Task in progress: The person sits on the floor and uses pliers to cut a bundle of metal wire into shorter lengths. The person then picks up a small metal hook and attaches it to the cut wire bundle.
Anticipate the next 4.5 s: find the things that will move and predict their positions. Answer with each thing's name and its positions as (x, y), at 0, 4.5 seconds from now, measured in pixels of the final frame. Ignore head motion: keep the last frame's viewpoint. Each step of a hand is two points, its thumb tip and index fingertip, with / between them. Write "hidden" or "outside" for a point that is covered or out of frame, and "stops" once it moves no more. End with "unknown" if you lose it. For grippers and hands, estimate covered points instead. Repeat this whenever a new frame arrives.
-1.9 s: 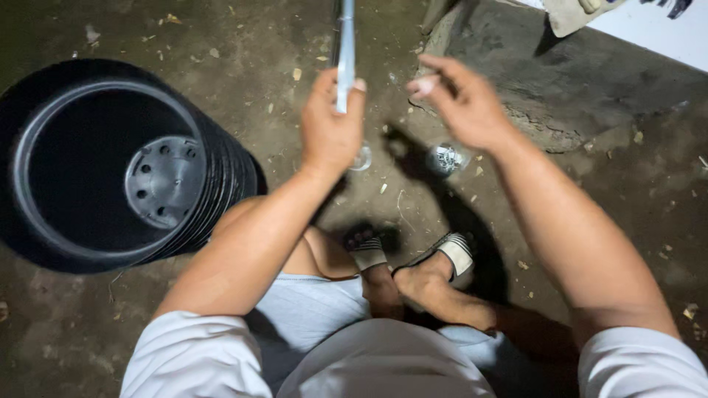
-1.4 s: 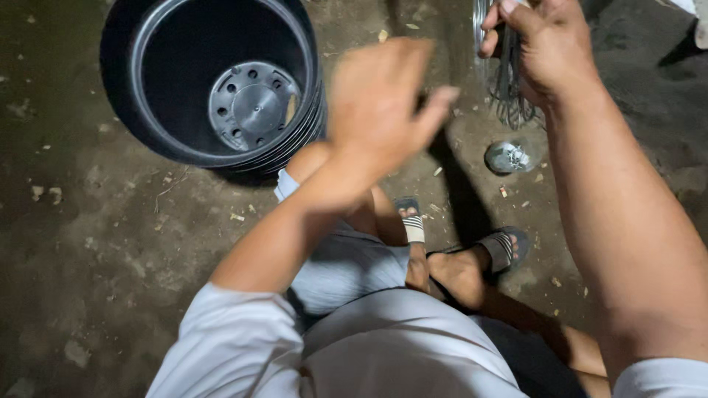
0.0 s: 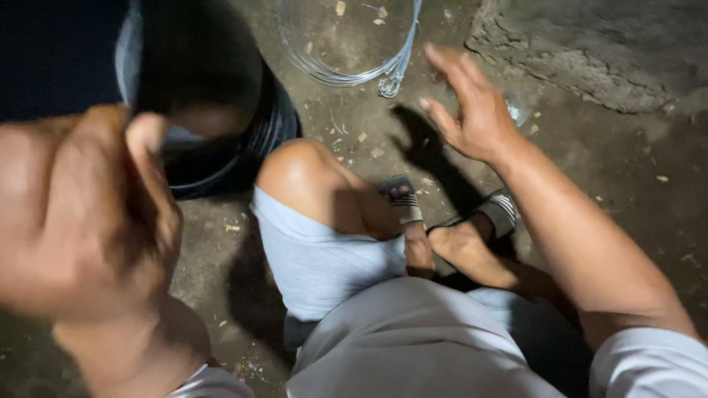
single black plastic pot: (122, 72) (596, 191)
left hand: (129, 111)/(106, 128) outside
right hand: (423, 109)/(432, 57) outside

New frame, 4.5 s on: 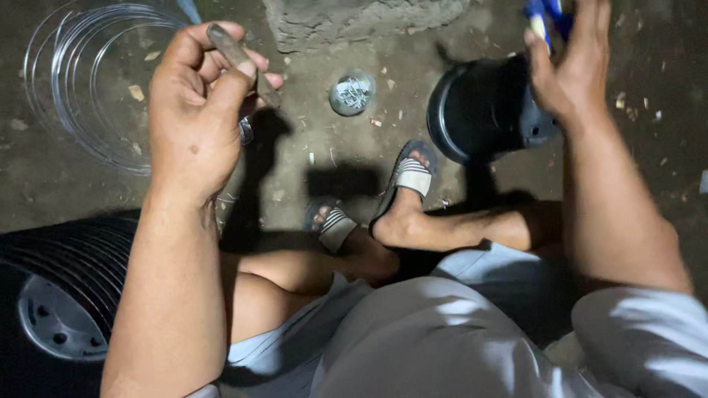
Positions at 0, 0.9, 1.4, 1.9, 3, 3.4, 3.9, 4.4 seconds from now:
coiled bundle of metal wire: (122, 83) (122, 83) (122, 83) (122, 83) (122, 83) (122, 83) (122, 83) (148, 66)
stack of black plastic pots: (61, 298) (61, 298) hidden hidden outside outside (14, 284) (14, 284)
blue and cream handled pliers: (547, 17) (531, 102) stops
short metal rod: (243, 64) (365, 158) (391, 168) (382, 173) (379, 184) (379, 179) (401, 145) (407, 141)
left hand: (248, 64)/(239, 35) (368, 157)/(363, 142) unknown
right hand: (537, 39)/(564, 7) (368, 178)/(364, 129) (386, 181)/(376, 162) (379, 184)/(373, 169) (377, 193)/(371, 180) (381, 186)/(375, 177) (398, 145)/(399, 152) (391, 141)/(389, 137)

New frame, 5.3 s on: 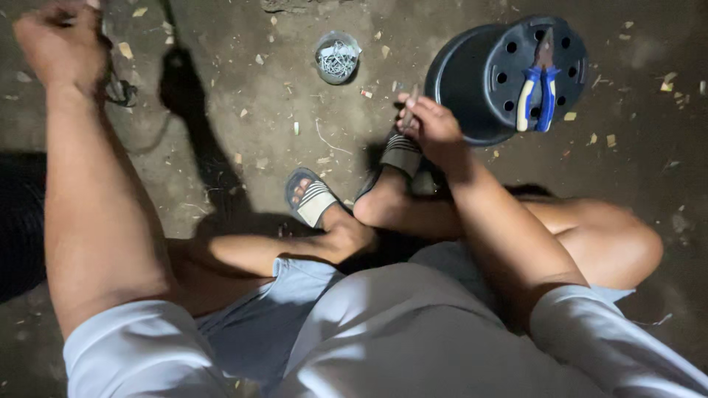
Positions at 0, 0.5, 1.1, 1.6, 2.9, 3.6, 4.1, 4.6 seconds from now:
coiled bundle of metal wire: (111, 55) (78, 104) (264, 92) (305, 108) (257, 103) (267, 94) (286, 75) (247, 110)
short metal rod: (410, 107) (391, 125) hidden hidden hidden (326, 173) stops
left hand: (90, 15)/(83, 13) outside/(21, 73) (237, 157)/(229, 131) (274, 150)/(282, 122) (244, 170)/(233, 132) (264, 173)/(243, 141) (286, 179)/(286, 185) (195, 149)/(188, 116)
right hand: (413, 103)/(400, 100) (397, 112)/(394, 115) (326, 177)/(314, 162) (306, 201)/(289, 176) (302, 216)/(292, 194) (236, 183)/(228, 179) (241, 173)/(242, 162) (236, 173)/(232, 158)

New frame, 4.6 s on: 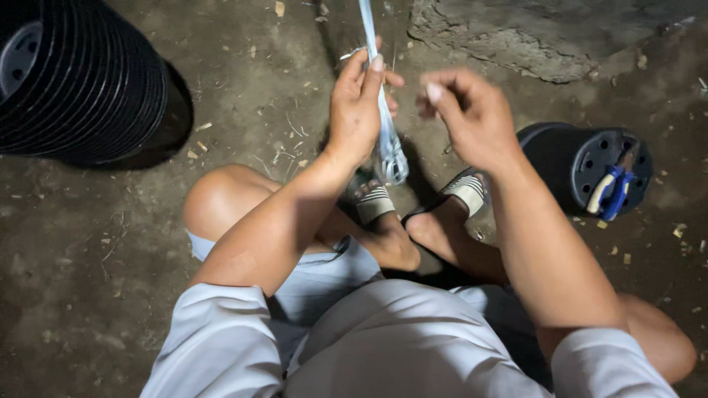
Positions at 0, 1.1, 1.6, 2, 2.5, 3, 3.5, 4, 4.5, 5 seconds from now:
coiled bundle of metal wire: (376, 77) (370, 75) (334, 78) (350, 75) (345, 66) (376, 70) (403, 69) (398, 51) (376, 62) (398, 70)
blue and cream handled pliers: (615, 181) (615, 181) (615, 181) (615, 181) (615, 181) (615, 181) (615, 181) (615, 181) (621, 176) (501, 158)
left hand: (380, 66)/(381, 42) (371, 62)/(372, 47) (320, 44)/(333, 42) (342, 52)/(354, 46) (338, 36)/(351, 26) (382, 58)/(372, 19) (389, 46)/(405, 16) (413, 55)/(424, 54) (411, 66)/(419, 57) (427, 87)/(436, 80)
right hand: (425, 94)/(418, 85) (392, 126)/(397, 131) (367, 155)/(379, 152) (379, 165)/(380, 173) (381, 157)/(382, 167) (393, 154)/(384, 166) (411, 158)/(396, 158) (531, 146)/(540, 142) (603, 188)/(645, 193) (492, 169)/(493, 167)

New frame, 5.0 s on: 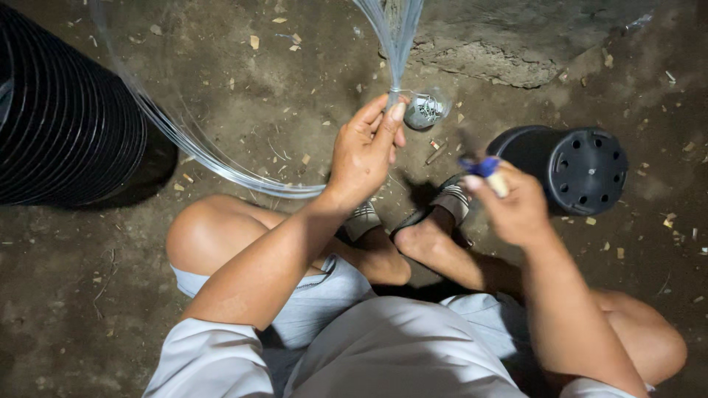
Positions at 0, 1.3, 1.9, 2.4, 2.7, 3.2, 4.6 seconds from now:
coiled bundle of metal wire: (371, 94) (378, 104) (387, 107) (389, 106) (395, 111) (357, 99) (357, 104)
blue and cream handled pliers: (481, 168) (434, 129) (442, 141) (456, 136) (459, 145) (481, 149) (451, 200)
left hand: (400, 109)/(409, 100) (397, 110)/(409, 109) (388, 101)/(401, 66) (387, 93)/(396, 100) (398, 104)/(406, 108) (383, 106)/(389, 104) (392, 107)/(392, 104)
right hand: (473, 179)/(475, 176) (427, 150)/(433, 152) (438, 158)/(448, 148) (453, 147)/(469, 143) (455, 147)/(471, 148) (478, 170)/(482, 153) (471, 214)/(465, 238)

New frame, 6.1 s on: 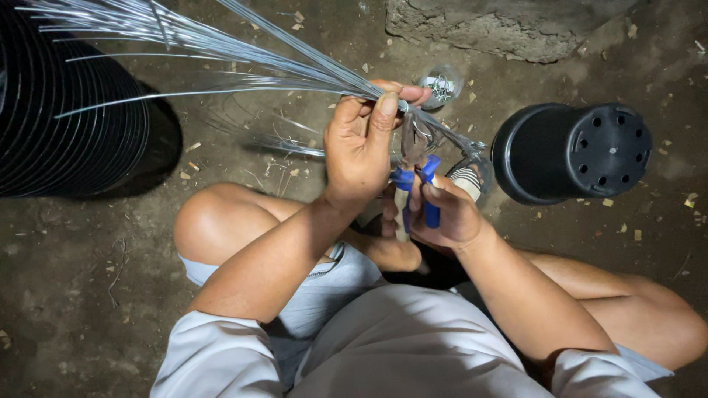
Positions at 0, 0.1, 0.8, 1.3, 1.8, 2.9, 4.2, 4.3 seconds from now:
coiled bundle of metal wire: (365, 94) (366, 94) (377, 102) (377, 86) (370, 91) (365, 93) (400, 107) (405, 108)
blue and cream handled pliers: (415, 177) (414, 175) (478, 126) (478, 190) (420, 186) (442, 173) (456, 112) (462, 108)
left hand: (389, 99)/(401, 91) (389, 102)/(400, 91) (413, 99)/(411, 99) (397, 90)/(400, 88) (395, 102)/(402, 91) (392, 106)/(395, 103) (420, 110)/(410, 124) (421, 111)/(413, 124)
right hand: (433, 188)/(417, 204) (433, 187)/(419, 202) (518, 145)/(536, 137) (482, 205)/(475, 214) (442, 195)/(423, 223) (438, 183)/(434, 192) (428, 134)/(466, 112) (433, 133)/(469, 110)

